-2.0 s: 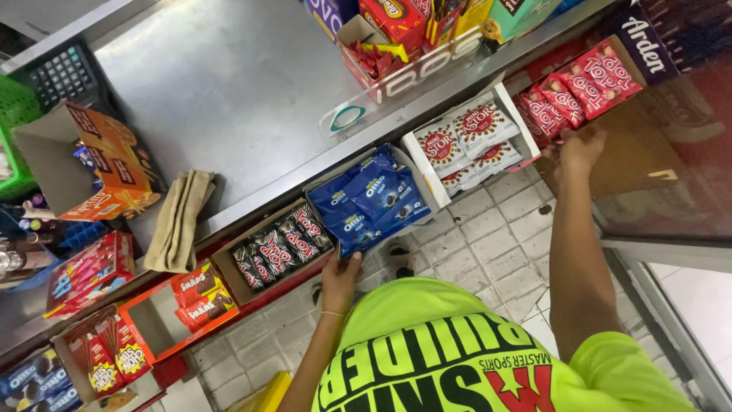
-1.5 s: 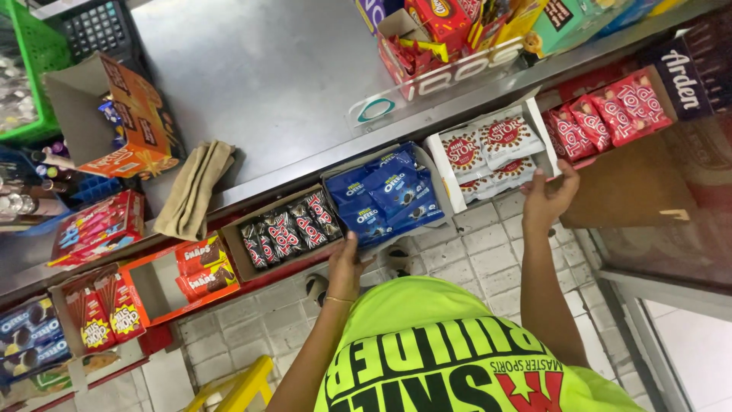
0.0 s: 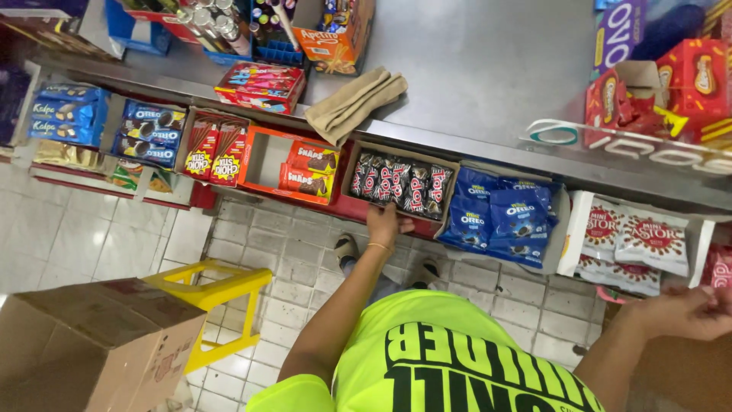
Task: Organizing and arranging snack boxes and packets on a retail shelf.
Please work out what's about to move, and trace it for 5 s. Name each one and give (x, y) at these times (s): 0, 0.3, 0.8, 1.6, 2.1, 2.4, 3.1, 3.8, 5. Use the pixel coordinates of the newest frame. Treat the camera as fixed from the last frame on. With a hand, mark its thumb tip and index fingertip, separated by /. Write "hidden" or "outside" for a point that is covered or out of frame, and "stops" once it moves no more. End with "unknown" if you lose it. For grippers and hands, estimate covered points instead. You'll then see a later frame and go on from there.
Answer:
tan folded cloth: (355, 104) (355, 104) (355, 104) (355, 104) (355, 109) (370, 112) (382, 118) stops
small red Choco Kress display box: (261, 88) (261, 88) (261, 88) (261, 88) (261, 88) (269, 95) (227, 143) (235, 175) (230, 194)
bunch of red Choco Kress bars: (261, 82) (261, 82) (261, 82) (261, 82) (261, 82) (268, 88) (224, 141) (233, 175) (228, 193)
left hand: (391, 206)/(390, 202) (359, 211)/(360, 211) (247, 195)/(244, 198) (271, 200)/(258, 186) (233, 100)/(227, 100) (244, 96)/(243, 96) (215, 161)/(228, 138) (204, 180)/(249, 160) (205, 201)/(251, 177)
right hand: (712, 290)/(728, 291) (658, 252)/(667, 248) (346, 245)/(339, 232) (336, 211)/(341, 195) (352, 105)/(399, 92) (386, 119)/(414, 103) (240, 140)/(246, 114) (242, 177)/(247, 158) (247, 206)/(241, 178)

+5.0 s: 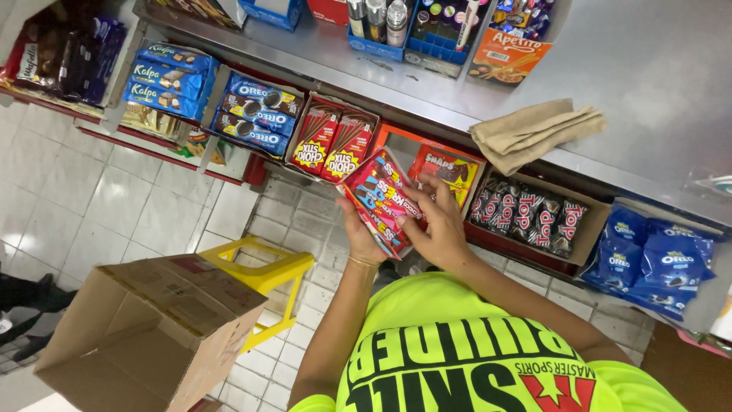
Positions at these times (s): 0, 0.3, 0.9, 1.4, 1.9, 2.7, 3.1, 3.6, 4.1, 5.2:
small red Choco Kress display box: (383, 203) (411, 193) (443, 183) (392, 185) (364, 190) (325, 205) (315, 202) (308, 193) (368, 118) (412, 91)
bunch of red Choco Kress bars: (383, 203) (415, 199) (470, 192) (438, 188) (446, 177) (412, 183) (382, 175) (357, 164) (363, 169) (401, 155)
left hand: (334, 199)/(379, 178) (433, 198)/(389, 153) (462, 176)/(424, 146) (359, 177)/(376, 175) (328, 190)/(354, 171) (299, 211)/(316, 201) (291, 207)/(305, 198) (288, 192)/(304, 188) (352, 121)/(352, 128) (420, 166)/(403, 158)
right hand: (398, 219)/(401, 188) (421, 199)/(416, 172) (482, 181)/(449, 175) (433, 203)/(427, 190) (439, 194)/(439, 168) (418, 196)/(428, 183) (391, 187)/(412, 175) (379, 171)/(411, 166) (405, 191)/(428, 177) (534, 111)/(590, 106)

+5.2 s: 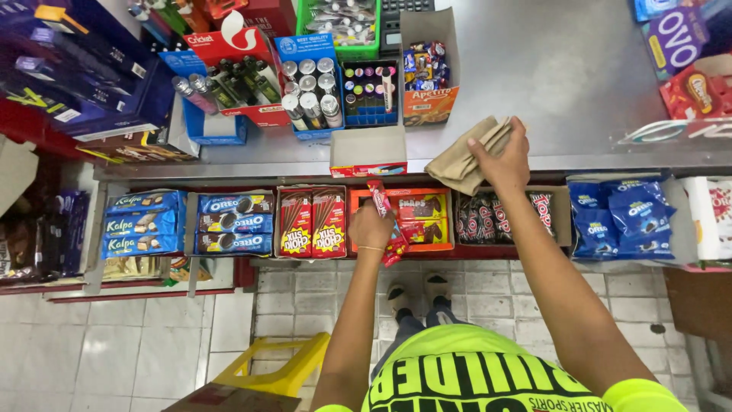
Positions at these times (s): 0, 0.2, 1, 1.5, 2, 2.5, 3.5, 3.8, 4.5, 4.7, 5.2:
tan folded cloth: (469, 154) (478, 153) (429, 234) (476, 201) (499, 206) (485, 218) (529, 223) (507, 216) (466, 218) (467, 224) (437, 238)
red Choco Kress bar: (380, 204) (391, 208) (435, 198) (424, 225) (373, 213) (375, 162) (366, 149) stops
red Choco Kress bar: hidden hidden hidden hidden hidden hidden hidden hidden (402, 217) (400, 217) (415, 237)
left hand: (394, 213)/(377, 212) (397, 213)/(389, 211) (396, 213)/(425, 226) (438, 246)/(413, 220) (373, 220)/(368, 200) (358, 166)/(364, 150) (379, 227)/(365, 228) (388, 234)/(365, 223) (404, 235)/(388, 226) (405, 232)/(392, 227) (418, 245)/(403, 221)
right hand: (472, 136)/(513, 116) (487, 150)/(520, 115) (435, 239)/(434, 204) (470, 197)/(471, 147) (490, 200)/(496, 152) (470, 212)/(492, 168) (541, 220)/(528, 212) (513, 212)/(501, 202) (453, 224)/(463, 195) (456, 227)/(466, 204) (426, 250)/(430, 223)

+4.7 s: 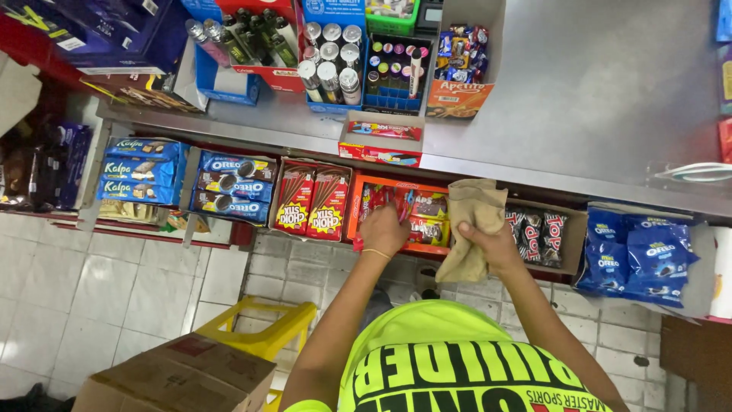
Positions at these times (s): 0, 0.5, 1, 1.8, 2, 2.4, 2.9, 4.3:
tan folded cloth: (472, 227) (437, 235) (402, 219) (502, 226) (508, 240) (490, 231) (484, 228) (453, 221)
small red Choco Kress display box: (382, 138) (382, 138) (382, 138) (382, 138) (376, 144) (369, 139) (364, 127) (347, 140)
red Choco Kress bar: (383, 130) (383, 130) (383, 130) (383, 130) (383, 130) (373, 129) (368, 116) (351, 120)
red Choco Kress bar: (404, 207) (413, 231) (394, 226) (376, 141) (377, 158) (372, 156) (368, 144) (353, 152)
left hand: (406, 225)/(393, 216) (415, 240)/(406, 212) (374, 222)/(398, 229) (370, 138)/(379, 136) (371, 155)/(377, 153) (377, 174)/(374, 169) (377, 159)/(376, 158) (376, 235)/(367, 222)
right hand: (459, 230)/(474, 207) (423, 248)/(433, 220) (398, 242)/(418, 209) (481, 237)/(512, 212) (485, 246)/(515, 225) (472, 238)/(500, 216) (467, 239)/(493, 213) (439, 233)/(450, 204)

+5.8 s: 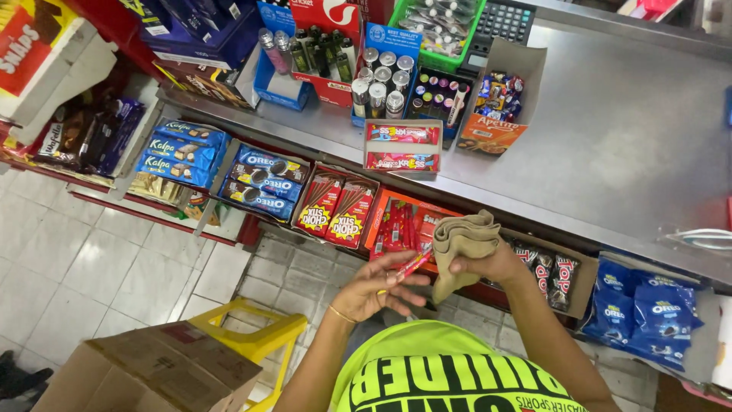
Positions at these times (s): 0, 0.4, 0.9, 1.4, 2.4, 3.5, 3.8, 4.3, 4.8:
tan folded cloth: (463, 246) (430, 249) (463, 222) (506, 244) (486, 255) (465, 257) (471, 248) (454, 215) (424, 247)
small red Choco Kress display box: (403, 148) (403, 148) (403, 148) (410, 142) (410, 133) (409, 142) stops
red Choco Kress bar: (403, 161) (403, 161) (403, 161) (403, 161) (413, 146) (411, 154) stops
red Choco Kress bar: (412, 267) (411, 230) (398, 249) (412, 147) stops
red Choco Kress bar: hidden hidden hidden hidden hidden (414, 220) (408, 221) (410, 235) (401, 264)
left hand: (394, 281)/(414, 254) (401, 256)/(399, 234) (381, 260)/(386, 241) (389, 152)/(394, 142) (422, 173)/(417, 163) (405, 236)/(406, 213) (396, 226)/(397, 209) (396, 249)/(393, 222) (400, 243)/(415, 257)
right hand: (449, 270)/(454, 254) (425, 264)/(433, 234) (449, 227)/(468, 201) (488, 248)/(509, 228) (469, 263)/(488, 241) (454, 261)/(468, 242) (458, 253)/(472, 235) (437, 219)/(459, 195) (419, 265)/(425, 236)

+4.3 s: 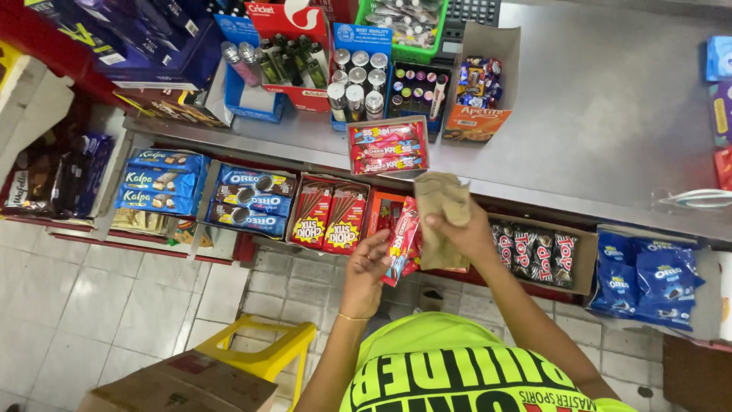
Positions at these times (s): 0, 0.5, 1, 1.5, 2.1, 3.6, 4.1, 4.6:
tan folded cloth: (443, 215) (417, 253) (453, 222) (489, 247) (486, 254) (483, 250) (467, 251) (466, 253)
red Choco Kress bar: (401, 241) (397, 271) (405, 257) (397, 143) (394, 143) (401, 154) (399, 164) (387, 171)
left hand: (389, 259)/(382, 231) (393, 250)/(410, 261) (391, 262)/(408, 254) (372, 143)/(386, 138) (387, 162)/(392, 157) (402, 169)/(392, 156) (393, 178)/(394, 171) (413, 241)/(405, 226)
right hand: (426, 222)/(445, 194) (415, 272)/(416, 242) (443, 238)/(461, 203) (474, 256)/(492, 237) (473, 265)/(490, 244) (473, 261)/(487, 240) (460, 264)/(472, 242) (457, 264)/(470, 243)

